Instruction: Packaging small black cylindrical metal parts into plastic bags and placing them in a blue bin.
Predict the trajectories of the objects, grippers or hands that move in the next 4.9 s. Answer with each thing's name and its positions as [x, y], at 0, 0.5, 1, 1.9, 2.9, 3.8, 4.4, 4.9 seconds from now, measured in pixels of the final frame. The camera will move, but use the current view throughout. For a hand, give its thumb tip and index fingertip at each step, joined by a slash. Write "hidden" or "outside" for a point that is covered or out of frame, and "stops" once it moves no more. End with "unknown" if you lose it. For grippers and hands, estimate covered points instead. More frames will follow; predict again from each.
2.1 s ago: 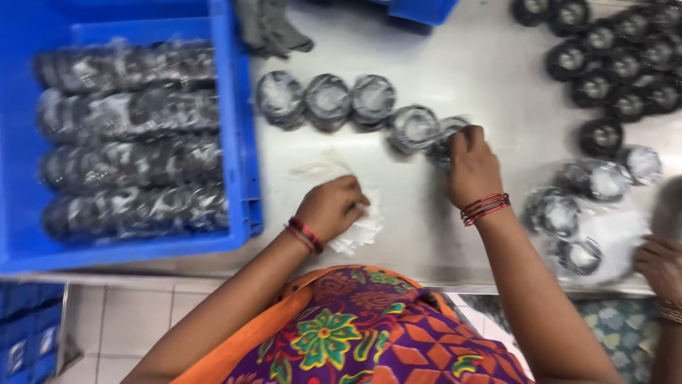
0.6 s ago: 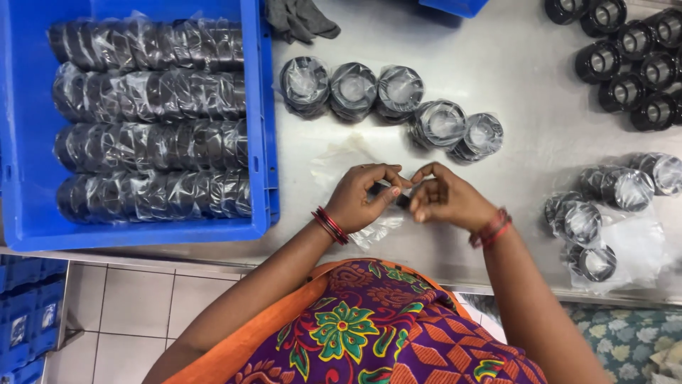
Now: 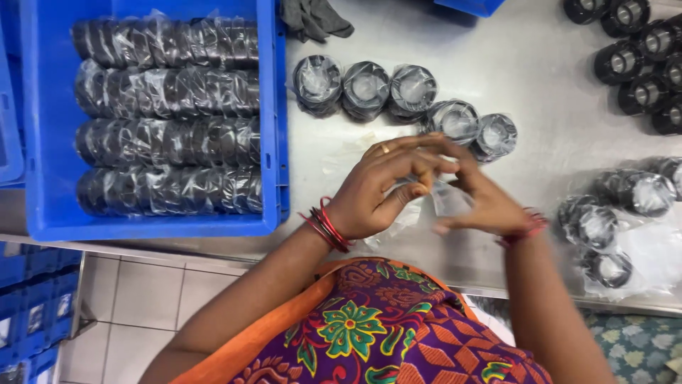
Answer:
black metal ring: [442, 192] [436, 187] [496, 129] stops
black metal ring: [618, 63] [618, 63] [618, 63] [473, 207] [429, 215] [437, 175] stops
black metal ring: hidden [640, 90] [640, 90] [640, 90] [640, 90] [616, 110] [471, 216] [438, 227]
small clear plastic bag: [442, 198] [433, 193] [496, 129] stops
small clear plastic bag: hidden hidden [394, 205] [390, 210] [425, 220] [439, 171] stops
small clear plastic bag: hidden hidden hidden hidden hidden [383, 213] [389, 213] [423, 223]
left hand: [424, 180]/[419, 180] [413, 199]/[420, 190] [398, 209]/[399, 204] [399, 202]/[397, 197] [405, 226]/[409, 217] [388, 207]/[384, 204] [388, 211]/[387, 207] [413, 223]/[415, 218]
right hand: [442, 227]/[436, 145] [447, 205]/[431, 185] [530, 144]/[523, 114] [457, 230]/[475, 189] [435, 222]/[420, 216] [591, 140]/[617, 93] [461, 235]/[481, 195] [414, 247]/[418, 228]

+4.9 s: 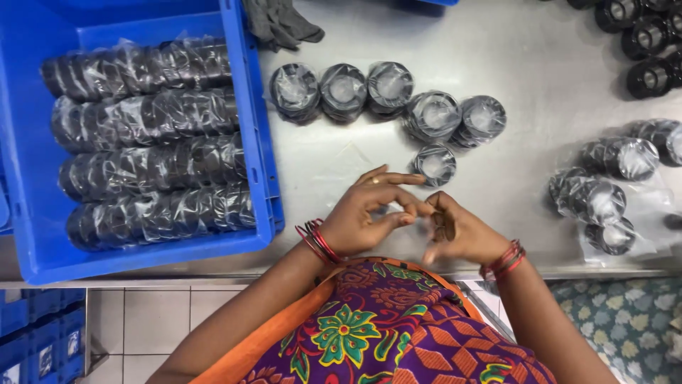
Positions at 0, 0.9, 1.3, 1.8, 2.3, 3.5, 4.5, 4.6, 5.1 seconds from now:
stack of bagged black rings: [293, 92] [293, 92] [293, 92] [293, 92] [293, 92] [293, 92] [312, 194] [313, 196] [162, 200]
stack of bagged black rings: [342, 92] [342, 92] [342, 92] [342, 92] [342, 92] [342, 92] [365, 176] [367, 175] [285, 153]
black metal ring: [439, 222] [441, 162] [434, 169] [434, 169] [434, 169] [434, 169] hidden hidden hidden
black metal ring: [650, 78] [650, 78] [643, 87] [551, 152] [445, 246] [435, 218] [412, 200] stops
small clear plastic bag: [424, 219] [441, 162] [434, 169] [434, 169] [434, 169] [434, 169] hidden hidden hidden
small clear plastic bag: hidden hidden [332, 217] [376, 193] [380, 219] [443, 209] hidden hidden hidden
left hand: [414, 221]/[415, 214] [332, 195]/[344, 182] [321, 198]/[327, 184] [380, 207]/[380, 198] [382, 223]/[384, 218] [362, 168]/[378, 146] [337, 188]/[334, 169] [341, 200]/[337, 175] [281, 187]/[237, 108]
right hand: [419, 243]/[421, 224] [459, 192]/[449, 164] [619, 99]/outside [526, 169]/[566, 143] [448, 262]/[453, 205] [440, 219]/[445, 204] [373, 183]/[349, 160] [382, 184]/[353, 160] [291, 184]/[295, 99]

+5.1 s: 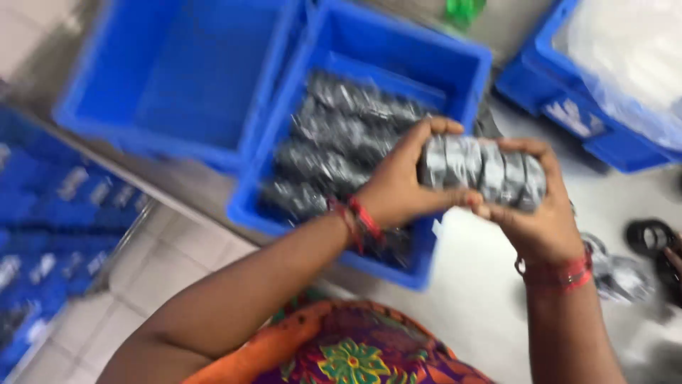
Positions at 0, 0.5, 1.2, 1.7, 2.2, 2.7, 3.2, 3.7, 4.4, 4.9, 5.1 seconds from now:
stack of bagged black rings: [453, 165] [374, 72] [362, 64] [332, 30] stops
stack of bagged black rings: [514, 178] [408, 79] [393, 75] [365, 44] stops
stack of bagged black rings: [544, 182] [544, 182] [544, 182] [544, 182] [504, 179] [483, 177] [458, 112] [413, 71] [408, 91] [409, 69] hidden
stack of bagged black rings: [573, 220] [573, 220] [573, 220] [573, 220] [527, 212] [509, 204] [513, 132] [447, 80] [437, 100] [435, 82] hidden
left hand: [473, 201]/[458, 131] [385, 51]/[390, 56] [363, 63]/[365, 65] [422, 102]/[449, 89] [486, 198]/[512, 181] [472, 194]/[494, 174] [465, 142]/[466, 95] [410, 31]/[421, 45] [407, 96]/[427, 78] [396, 79]/[421, 58] [410, 76]/[434, 64]
right hand: [471, 204]/[501, 146] [409, 77]/[413, 56] [379, 93]/[411, 111] [541, 176]/[562, 162] [504, 234]/[515, 188] [489, 221]/[510, 189] [470, 157]/[501, 103] [420, 94]/[449, 64] [426, 94]/[460, 97] [476, 182]/[462, 155] [554, 252]/[573, 247]

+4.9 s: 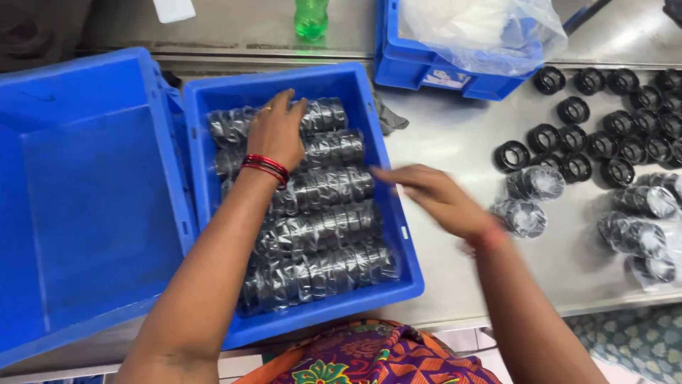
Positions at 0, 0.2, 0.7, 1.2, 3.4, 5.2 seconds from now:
blue plastic bin: [298, 203] [298, 203] [298, 203] [298, 203] [65, 173] hidden
blue plastic bin with white label: [80, 203] [80, 203] [80, 203] [80, 203] hidden [255, 199]
black metal ring: [525, 219] [525, 219] [550, 232] [304, 142] hidden hidden
left hand: [289, 127]/[301, 99] [299, 119]/[315, 100] [314, 135]/[312, 110] [328, 134]/[321, 107] unknown
right hand: [403, 194]/[380, 175] [500, 208]/[512, 194] [505, 218]/[533, 205] [351, 140]/[337, 98] [171, 146]/[190, 103] [493, 324]/[479, 309]

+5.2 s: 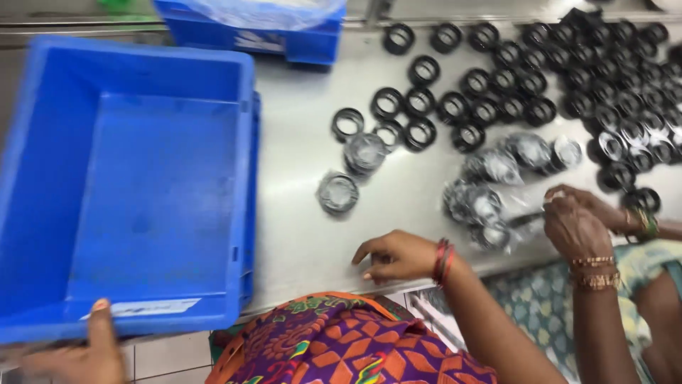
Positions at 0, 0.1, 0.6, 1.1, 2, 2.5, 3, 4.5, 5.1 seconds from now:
blue plastic bin with white label: [133, 187] [113, 194] [61, 245] stops
stack of bagged black rings: [363, 154] [363, 154] [347, 155] [326, 156] [109, 267] [179, 306] [150, 297] hidden [15, 340]
stack of bagged black rings: [471, 203] [471, 203] [451, 203] [401, 200] [171, 260] [219, 298] [200, 288] [86, 323] [86, 323]
row of bagged black rings: hidden hidden hidden hidden hidden hidden hidden [445, 199] [281, 252]
left hand: [82, 313]/[56, 316] [56, 318]/[30, 318] [360, 180]/[349, 128] [332, 166]/[328, 132] [133, 210]/[183, 207] [243, 252]/[236, 262] [232, 272]/[225, 250] [423, 221]/[438, 206] [265, 266]/[265, 216]
right hand: [369, 277]/[361, 264] [400, 252]/[397, 239] [449, 227]/[445, 176] [395, 211]/[394, 183] [225, 205]/[211, 203] [258, 237]/[261, 239] [210, 236]/[218, 224] [453, 208]/[450, 176] [281, 293]/[294, 210]

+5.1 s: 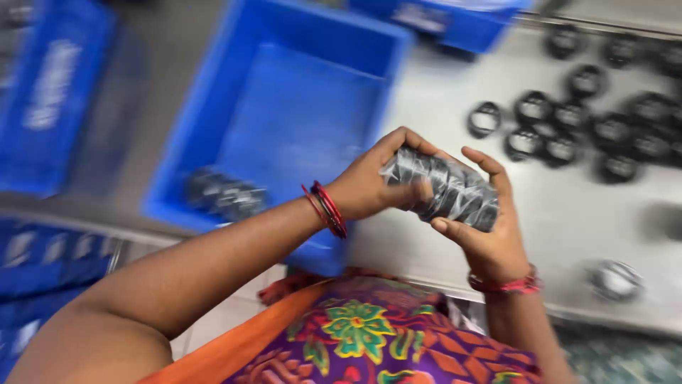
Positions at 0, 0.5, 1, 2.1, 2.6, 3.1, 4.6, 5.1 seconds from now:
row of bagged black rings: [442, 190] [327, 220] [325, 210] [325, 215] [320, 216] [320, 215] [218, 206] [218, 206]
black metal ring: [495, 179] [495, 179] [495, 179] [368, 168] [352, 211] [364, 222] [260, 214] [260, 214]
left hand: [433, 195]/[431, 156] [339, 186]/[355, 188] [356, 254]/[355, 214] [356, 251]/[356, 221] [354, 256]/[358, 227] [370, 252]/[363, 221] [399, 196]/[411, 176] [407, 216]/[397, 177]
right hand: [434, 226]/[463, 157] [361, 209]/[362, 196] [366, 207]/[370, 199] [394, 199]/[374, 153] [378, 224]/[372, 201] [425, 231]/[411, 194] [428, 199]/[428, 168] [419, 227]/[434, 187]

